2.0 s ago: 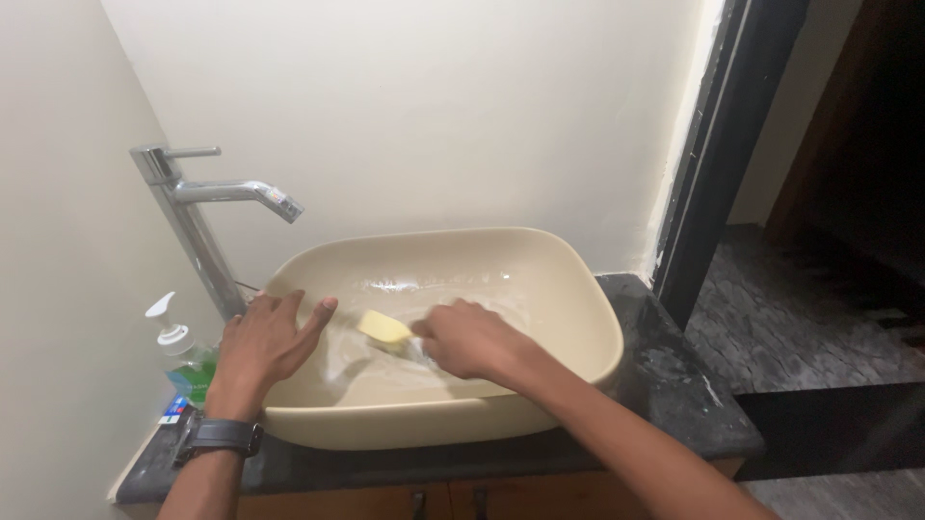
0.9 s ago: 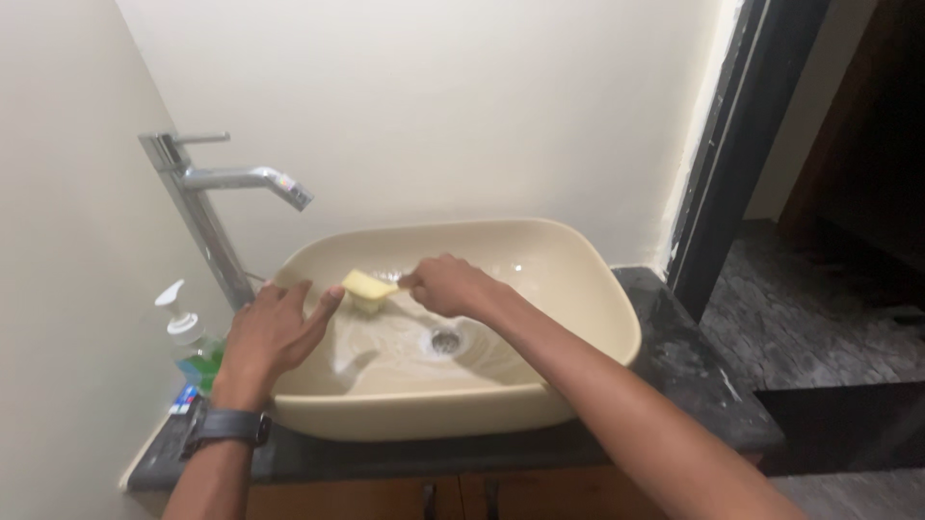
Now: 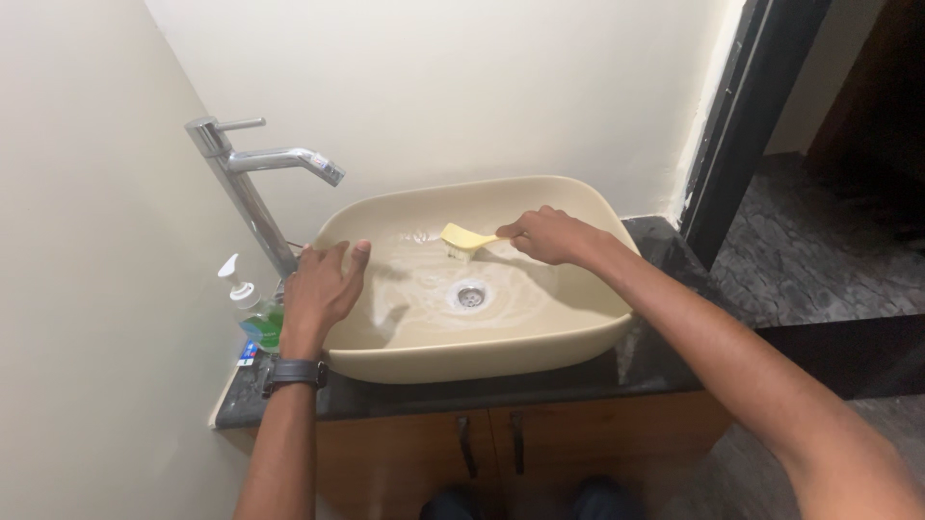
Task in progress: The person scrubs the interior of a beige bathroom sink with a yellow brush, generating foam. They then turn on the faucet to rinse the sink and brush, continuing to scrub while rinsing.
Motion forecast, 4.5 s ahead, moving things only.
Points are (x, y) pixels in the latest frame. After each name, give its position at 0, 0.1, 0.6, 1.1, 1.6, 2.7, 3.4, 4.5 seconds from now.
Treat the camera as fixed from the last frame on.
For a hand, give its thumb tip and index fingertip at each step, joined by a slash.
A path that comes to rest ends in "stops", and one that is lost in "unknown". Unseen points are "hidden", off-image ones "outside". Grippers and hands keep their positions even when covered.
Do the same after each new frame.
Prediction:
yellow scrub brush: (467, 240) (455, 243) (424, 267) (392, 276) (404, 244) (384, 244) (382, 319) (384, 275)
left hand: (366, 245)/(347, 245) (355, 240)/(347, 249) (347, 232)/(348, 254) (352, 222)/(345, 234) (351, 223)/(343, 231) (336, 217)/(341, 248) stops
right hand: (520, 239)/(500, 233) (503, 240)/(481, 234) (475, 257)/(448, 253) (448, 271)/(431, 266) (441, 249)/(425, 245) (413, 259)/(405, 261) (452, 298)/(432, 295) (439, 271)/(419, 265)

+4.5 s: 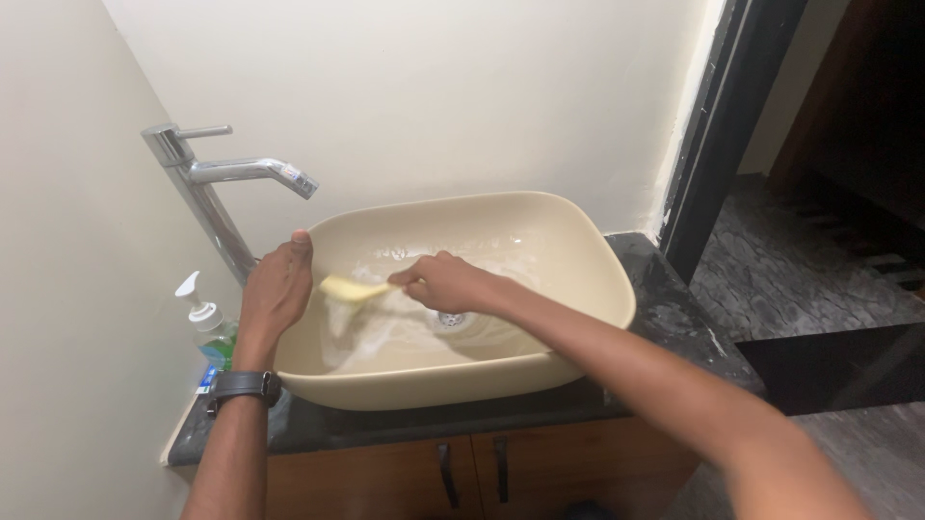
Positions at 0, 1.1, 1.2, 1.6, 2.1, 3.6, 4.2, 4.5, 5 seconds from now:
yellow scrub brush: (351, 292) (373, 268) (383, 259) (381, 275) (391, 259) (397, 265) (373, 259) (492, 247) (516, 251)
left hand: (303, 230)/(307, 264) (307, 232)/(311, 255) (308, 234)/(311, 253) (309, 232)/(310, 250) (313, 235)/(312, 251) (332, 248)/(324, 250) stops
right hand: (410, 288)/(388, 282) (421, 270)/(401, 268) (422, 270)/(403, 268) (431, 276)/(405, 267) (441, 264)/(417, 255) (452, 254)/(432, 250) (432, 250)/(413, 245) (541, 239)/(520, 235) (564, 251)/(544, 248)

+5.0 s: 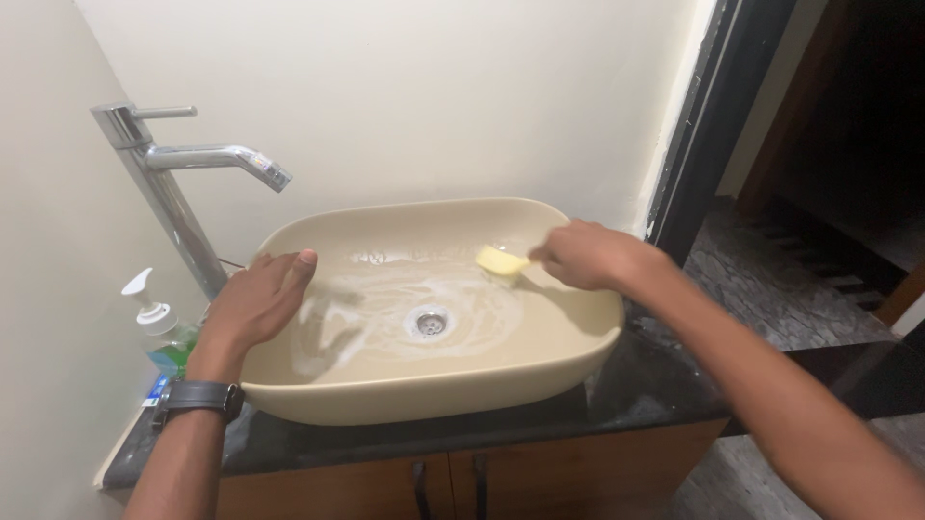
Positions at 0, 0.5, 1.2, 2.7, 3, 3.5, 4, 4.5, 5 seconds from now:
yellow scrub brush: (503, 263) (517, 321) (443, 298) (458, 287) (415, 308) (442, 324) (490, 294) (333, 329) (454, 334)
right hand: (552, 263)/(532, 260) (587, 310)/(565, 296) (501, 289)/(480, 282) (522, 288)/(506, 285) (477, 298)/(455, 291) (510, 307)/(488, 302) (551, 287)/(532, 279) (410, 322)/(385, 312) (535, 305)/(512, 303)

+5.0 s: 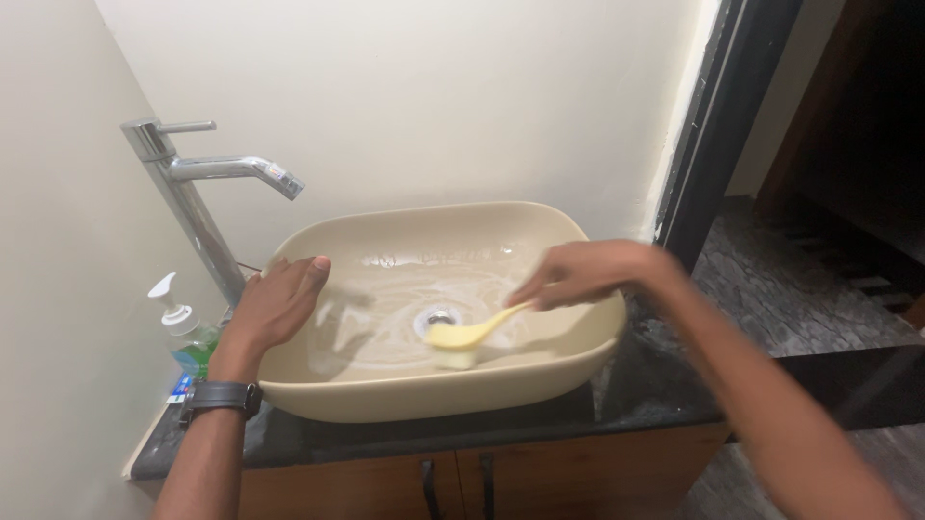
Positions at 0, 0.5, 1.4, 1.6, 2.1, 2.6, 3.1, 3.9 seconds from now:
yellow scrub brush: (460, 337) (379, 307) (352, 261) (381, 275) (377, 261) (441, 269) (515, 266) (500, 311)
right hand: (538, 308)/(516, 307) (441, 294)/(416, 289) (390, 260)/(377, 257) (426, 269)/(408, 267) (425, 258)/(404, 254) (485, 274)/(464, 265) (567, 269)/(544, 263) (562, 312)/(544, 306)

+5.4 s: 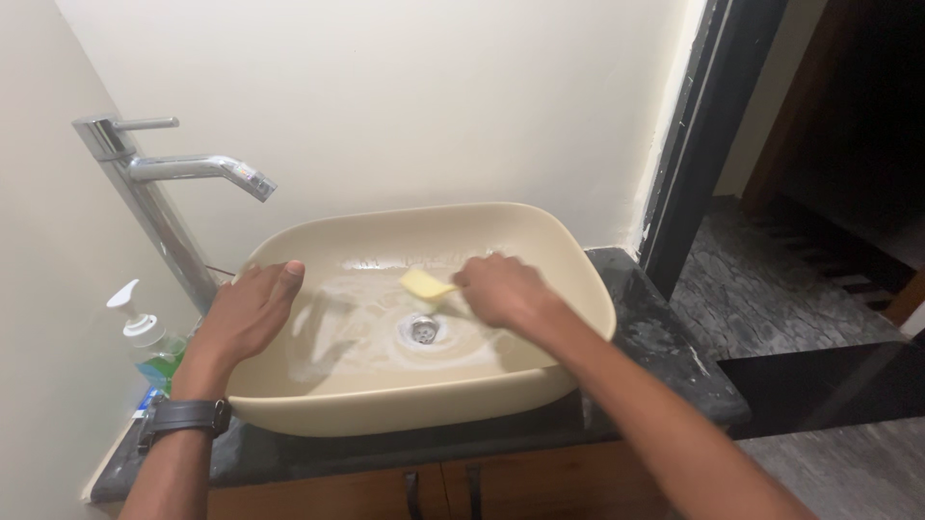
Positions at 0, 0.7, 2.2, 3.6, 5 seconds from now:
yellow scrub brush: (426, 286) (399, 281) (458, 294) (404, 285) (392, 289)
left hand: (294, 267)/(287, 268) (297, 276)/(288, 283) (285, 270)/(276, 270) (345, 296)/(344, 287) (338, 302)/(343, 288)
right hand: (472, 291)/(455, 283) (438, 305)/(431, 294) (508, 293)/(488, 288) (537, 216)/(573, 205) (534, 207)/(561, 204)

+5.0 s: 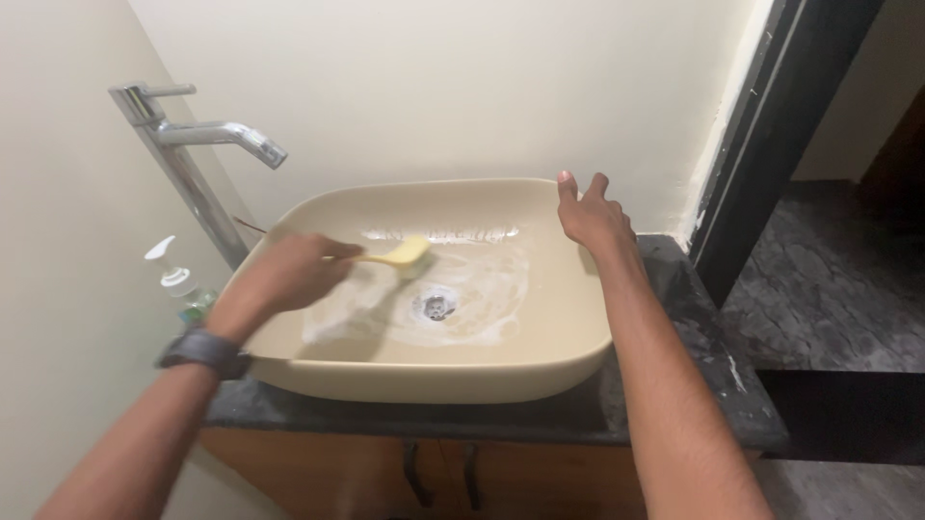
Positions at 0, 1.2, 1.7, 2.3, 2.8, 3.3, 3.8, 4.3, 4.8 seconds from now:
yellow scrub brush: (403, 256) (445, 250) (490, 243) (508, 268) (496, 255) (505, 234) (503, 265) (505, 315) (505, 267)
left hand: (346, 265)/(355, 252) (390, 251)/(408, 245) (436, 255)/(460, 245) (440, 266)/(467, 262) (443, 259)/(469, 257) (460, 236)/(475, 242) (450, 264)/(469, 265) (434, 308)/(461, 305) (460, 266)/(485, 267)
right hand: (565, 177)/(603, 175) (557, 186)/(590, 192) (555, 186)/(588, 192) (553, 186)/(589, 191) (552, 185)/(588, 192) (555, 180)/(588, 193) (570, 162)/(581, 198) stops

